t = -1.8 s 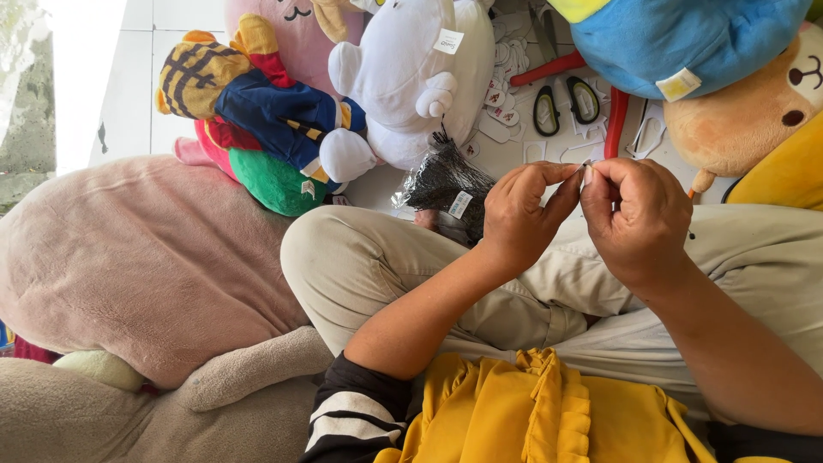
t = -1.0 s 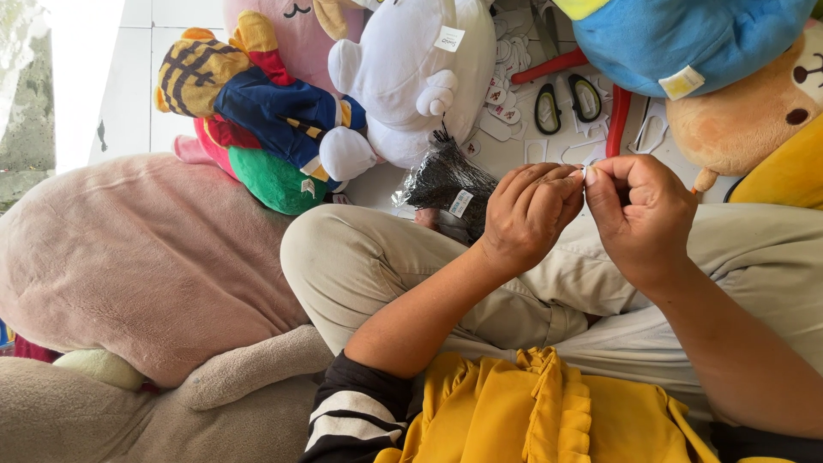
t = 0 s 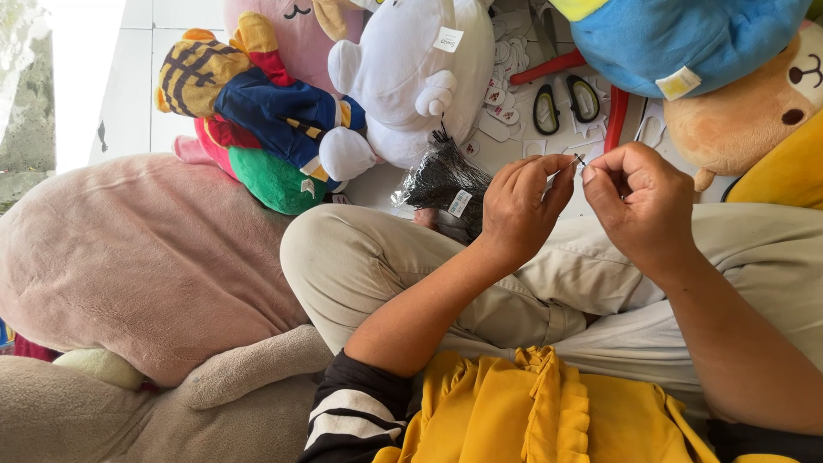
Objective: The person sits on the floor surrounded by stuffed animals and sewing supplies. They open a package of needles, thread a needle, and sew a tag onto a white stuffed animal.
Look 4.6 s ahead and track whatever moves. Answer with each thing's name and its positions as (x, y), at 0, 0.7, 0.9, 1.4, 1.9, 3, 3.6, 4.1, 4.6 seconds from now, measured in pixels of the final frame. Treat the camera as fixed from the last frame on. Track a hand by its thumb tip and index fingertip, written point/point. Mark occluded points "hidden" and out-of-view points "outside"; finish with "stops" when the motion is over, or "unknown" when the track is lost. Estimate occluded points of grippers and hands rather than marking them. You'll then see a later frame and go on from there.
oval printed paper hang tag: (575, 158) (595, 156) (589, 168) (577, 197) (560, 203) (560, 205) (562, 208) (559, 200) hidden
thin black tag fastener string: (580, 159) (582, 152) (591, 150) (573, 169) (572, 181) (572, 185) (567, 179) (559, 159) (564, 149)
left hand: (568, 166)/(563, 167) (574, 168)/(573, 161) (578, 166)/(582, 160) (566, 167)/(563, 178) (563, 173)/(562, 183) (566, 175)/(565, 183) (558, 170)/(561, 182) (547, 143)/(548, 156) (560, 162)/(556, 162)
right hand: (592, 169)/(597, 180) (596, 162)/(599, 154) (600, 163)/(595, 143) (582, 180)/(583, 161) (578, 195)/(573, 180) (580, 192)/(578, 192) (575, 191)/(576, 193) (582, 179)/(575, 178) (569, 160)/(576, 157)

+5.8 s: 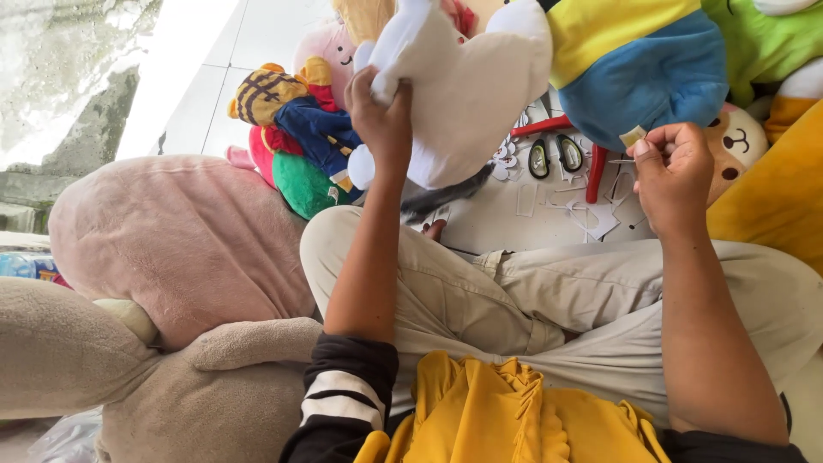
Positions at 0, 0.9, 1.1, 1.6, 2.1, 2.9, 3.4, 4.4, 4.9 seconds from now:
white plush rabbit: (457, 93) (568, 193) (549, 169) (563, 193) (562, 192) (559, 188) stops
thin black tag fastener string: (622, 159) (605, 154) (600, 152) (572, 164) (593, 152) (603, 159) (592, 167) (600, 166) (593, 170)
left hand: (401, 82)/(378, 70) (537, 177)/(525, 162) (538, 174)/(529, 162) (549, 192)/(569, 176) (587, 200)/(593, 191) (565, 177)/(562, 176) (568, 179)/(570, 176) (574, 189)/(567, 189) (576, 208)/(564, 206)
right hand: (642, 139)/(649, 141) (676, 130)/(675, 127) (613, 152)/(605, 148) (574, 162)/(573, 161) (587, 158)/(586, 158) (614, 166)/(615, 157) (605, 170)/(609, 167) (613, 169)/(612, 173) (605, 173)/(604, 182)

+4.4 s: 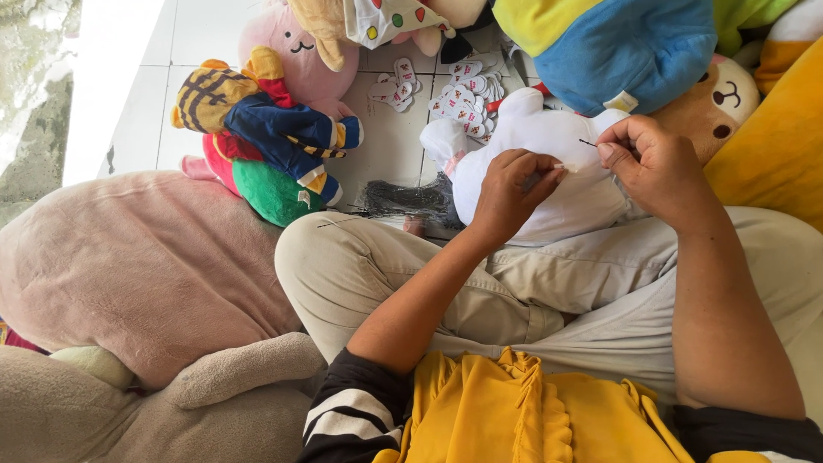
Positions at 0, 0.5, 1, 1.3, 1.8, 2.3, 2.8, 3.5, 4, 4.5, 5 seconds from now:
white plush rabbit: (547, 171) (545, 171) (540, 172) (538, 170) (536, 159) stops
thin black tag fastener string: (589, 143) (582, 147) (577, 148) (573, 149) (567, 127) (579, 125) stops
left hand: (563, 171)/(555, 171) (568, 193)/(554, 192) (564, 172)/(562, 172) (565, 169)/(556, 175) (552, 157)/(543, 125) (573, 164)/(562, 159) (561, 156)/(562, 156) (563, 160)/(563, 157) stops
right hand: (604, 146)/(602, 149) (595, 150)/(594, 159) (587, 151)/(586, 162) (586, 151)/(585, 161) (573, 151)/(568, 142) (577, 149)/(579, 149) (577, 157)/(575, 153) (574, 157)/(576, 150) (570, 155)/(575, 152) (575, 154)/(578, 155) (578, 156)/(578, 154)

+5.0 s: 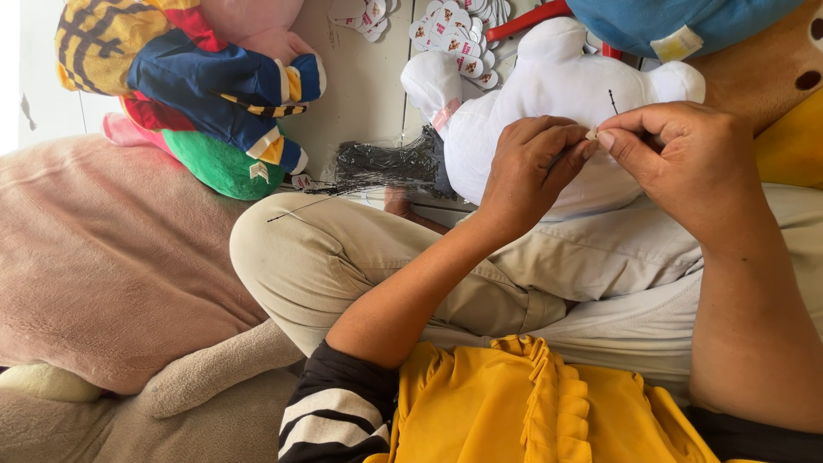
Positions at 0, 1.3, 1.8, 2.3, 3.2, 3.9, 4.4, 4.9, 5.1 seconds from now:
white plush rabbit: (549, 126) (562, 131) (559, 132) (544, 136) (536, 136) stops
thin black tag fastener string: (613, 103) hidden hidden hidden (758, 41) stops
left hand: (592, 145)/(585, 139) (592, 155)/(582, 152) (589, 150)/(580, 148) (568, 142)/(566, 115) (587, 149)/(581, 144) (587, 153)/(581, 147) (584, 152)/(582, 151) (585, 152)/(575, 154) (579, 148)/(570, 157)

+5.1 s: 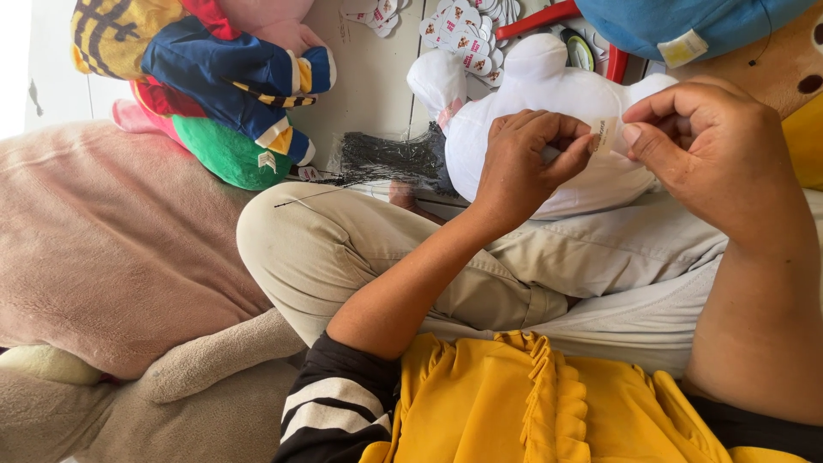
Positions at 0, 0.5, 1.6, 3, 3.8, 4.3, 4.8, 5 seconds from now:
left hand: (588, 143)/(578, 151) (585, 137)/(580, 140) (581, 138)/(578, 139) (591, 136)/(584, 127) (587, 136)/(582, 133) (587, 136)/(583, 134) (586, 140)/(579, 141) (584, 141)/(577, 143)
right hand: (628, 128)/(631, 120) (612, 141)/(610, 134) (601, 138)/(602, 130) (608, 123)/(608, 129) (601, 130)/(599, 125) (603, 129)/(602, 125) (603, 129)/(598, 131) (604, 131)/(598, 140)

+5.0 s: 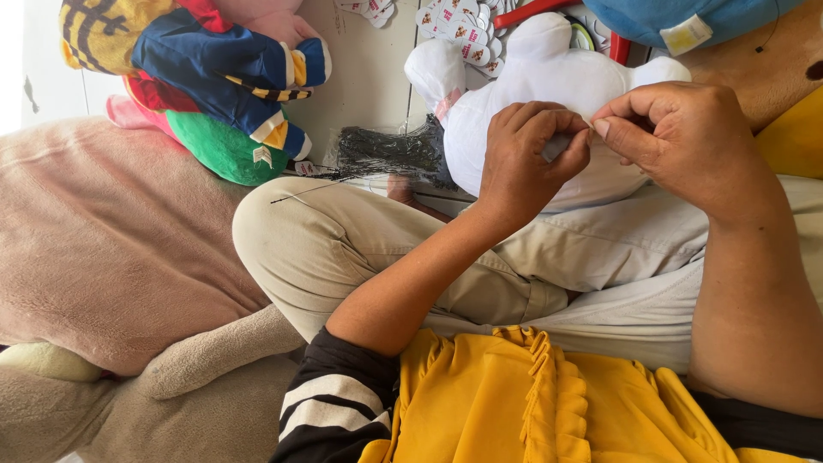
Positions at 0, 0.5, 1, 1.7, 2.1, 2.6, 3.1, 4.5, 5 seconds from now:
white plush rabbit: (547, 121) (547, 120) (546, 121) (545, 121) (551, 114) (583, 93) (599, 61) (553, 47) (550, 82)
left hand: (583, 131)/(575, 133) (582, 131)/(575, 134) (589, 137)/(579, 136) (589, 142)/(582, 126) (567, 136)/(588, 112) (433, 70)/(440, 75) (509, 198)/(483, 69) (451, 121)/(427, 79) (418, 104)/(406, 95)
right hand: (604, 121)/(598, 130) (606, 121)/(597, 134) (603, 121)/(600, 141) (609, 127)/(604, 139) (590, 150)/(615, 94) (763, 40)/(767, 35) (699, 87)/(709, 44) outside (785, 106)/(751, 116)

